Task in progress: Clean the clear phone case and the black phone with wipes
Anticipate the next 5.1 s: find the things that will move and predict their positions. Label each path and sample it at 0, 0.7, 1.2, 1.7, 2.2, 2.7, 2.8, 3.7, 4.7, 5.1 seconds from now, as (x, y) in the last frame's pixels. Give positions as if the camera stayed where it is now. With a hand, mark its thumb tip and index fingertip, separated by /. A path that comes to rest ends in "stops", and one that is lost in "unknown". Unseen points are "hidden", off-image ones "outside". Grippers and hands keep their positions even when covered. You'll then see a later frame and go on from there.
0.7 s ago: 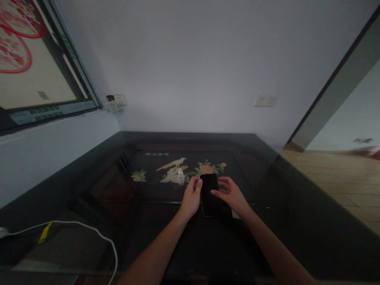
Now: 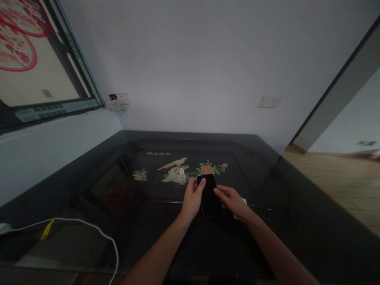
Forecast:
black phone: (208, 196) (206, 199) (204, 199) (202, 199) (205, 192) (204, 197) (205, 198) (206, 196) (205, 205) (205, 207)
clear patterned phone case: (208, 196) (206, 199) (204, 200) (202, 200) (205, 192) (204, 197) (205, 198) (206, 197) (205, 206) (205, 207)
left hand: (205, 179)/(202, 185) (210, 180)/(209, 178) (206, 178)/(206, 178) (200, 175)/(200, 176) (196, 172)/(197, 178) (200, 176)/(199, 179) (200, 177)/(200, 180) (202, 177)/(200, 179) (210, 188)/(201, 183) (208, 192)/(199, 187)
right hand: (214, 190)/(209, 190) (212, 197)/(205, 194) (210, 195)/(203, 194) (214, 219)/(203, 207) (212, 208)/(208, 204) (213, 212)/(204, 204) (212, 212)/(204, 203) (209, 221)/(203, 201) (214, 190)/(212, 187) (214, 191)/(212, 191)

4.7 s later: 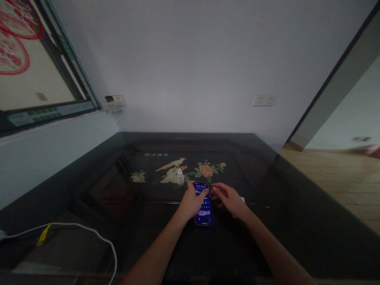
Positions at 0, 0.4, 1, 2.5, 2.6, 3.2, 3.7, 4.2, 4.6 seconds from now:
left hand: (208, 188)/(199, 183) (206, 192)/(198, 187) (203, 191)/(195, 187) (203, 189)/(194, 188) (202, 188)/(194, 189) (204, 191)/(192, 185) (204, 192)/(192, 185) (210, 196)/(193, 185) (211, 196)/(197, 187)
right hand: (212, 189)/(211, 187) (212, 191)/(210, 191) (213, 187)/(213, 189) (218, 189)/(214, 188) (218, 188)/(214, 188) (215, 189)/(215, 191) (226, 184)/(230, 193) (217, 186)/(220, 193) (215, 188)/(217, 195)

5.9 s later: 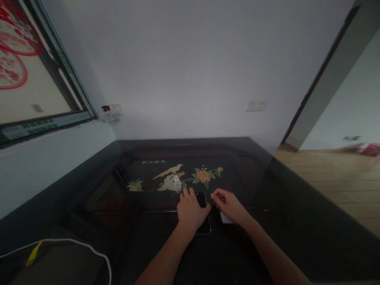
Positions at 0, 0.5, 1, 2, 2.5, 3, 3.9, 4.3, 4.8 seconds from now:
black phone: (201, 213) (201, 213) (201, 213) (201, 212) (201, 213) (201, 213) (203, 200) stops
clear patterned phone case: (201, 214) (201, 213) (201, 214) (201, 213) (201, 214) (201, 213) (203, 201) stops
left hand: (208, 202)/(194, 193) (206, 202)/(194, 193) (208, 200)/(194, 193) (206, 202)/(194, 193) (207, 204)/(193, 194) (210, 203)/(195, 188) (191, 184)/(194, 181) stops
right hand: (211, 195)/(213, 201) (210, 196)/(212, 203) (210, 197)/(211, 203) (210, 197)/(212, 203) (211, 195)/(213, 201) (211, 196)/(213, 202) (206, 198)/(205, 200) (207, 198)/(207, 202) (207, 200)/(202, 199)

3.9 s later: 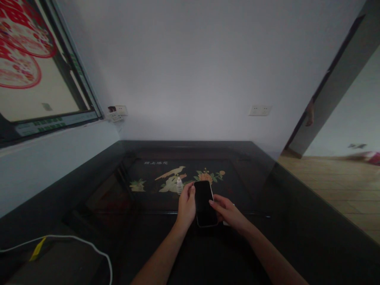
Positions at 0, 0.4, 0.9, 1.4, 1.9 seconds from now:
black phone: (205, 203) (206, 203) (206, 206) (208, 204) (207, 212)
clear patterned phone case: (205, 204) (206, 204) (206, 206) (208, 205) (208, 213)
left hand: (193, 186)/(196, 183) (193, 187)/(196, 182) (192, 186)/(196, 185) (196, 184)/(202, 183) (195, 187)/(206, 185)

